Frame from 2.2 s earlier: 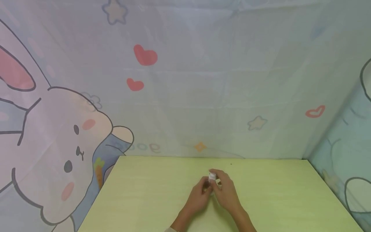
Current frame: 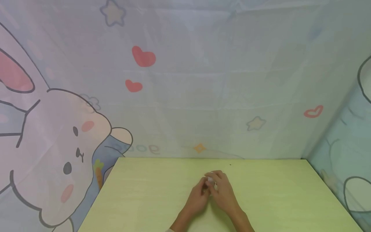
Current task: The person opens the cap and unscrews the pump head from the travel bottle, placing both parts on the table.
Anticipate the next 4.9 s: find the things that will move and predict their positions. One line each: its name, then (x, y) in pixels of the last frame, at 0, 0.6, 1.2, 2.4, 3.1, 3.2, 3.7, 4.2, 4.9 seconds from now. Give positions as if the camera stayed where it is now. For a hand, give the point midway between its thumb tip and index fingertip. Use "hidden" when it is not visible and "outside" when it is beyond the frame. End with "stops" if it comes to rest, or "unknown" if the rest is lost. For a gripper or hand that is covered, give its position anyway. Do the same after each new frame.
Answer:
white pump head with tube: (210, 180) (211, 181) (211, 180) (215, 176) (215, 174) (216, 173) (216, 172) (217, 172) (219, 169)
right hand: (204, 175) (205, 177) (205, 174) (209, 170) (211, 170) (212, 169) (212, 168) (213, 167) (216, 166)

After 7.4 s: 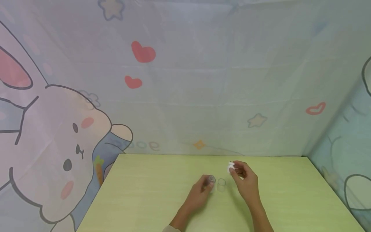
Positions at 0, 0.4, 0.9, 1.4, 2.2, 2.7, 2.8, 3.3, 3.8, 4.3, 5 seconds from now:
white pump head with tube: (231, 167) (232, 168) (233, 170) (232, 172) (232, 175) (230, 178) (230, 178) (230, 181) (231, 183) stops
right hand: (227, 163) (229, 163) (228, 165) (227, 167) (227, 170) (226, 173) (226, 174) (225, 176) stops

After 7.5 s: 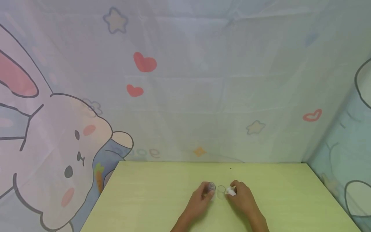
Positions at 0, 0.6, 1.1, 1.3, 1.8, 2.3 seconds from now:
right hand: (225, 186) (225, 185) (224, 184) (223, 183) (223, 181) (223, 177)

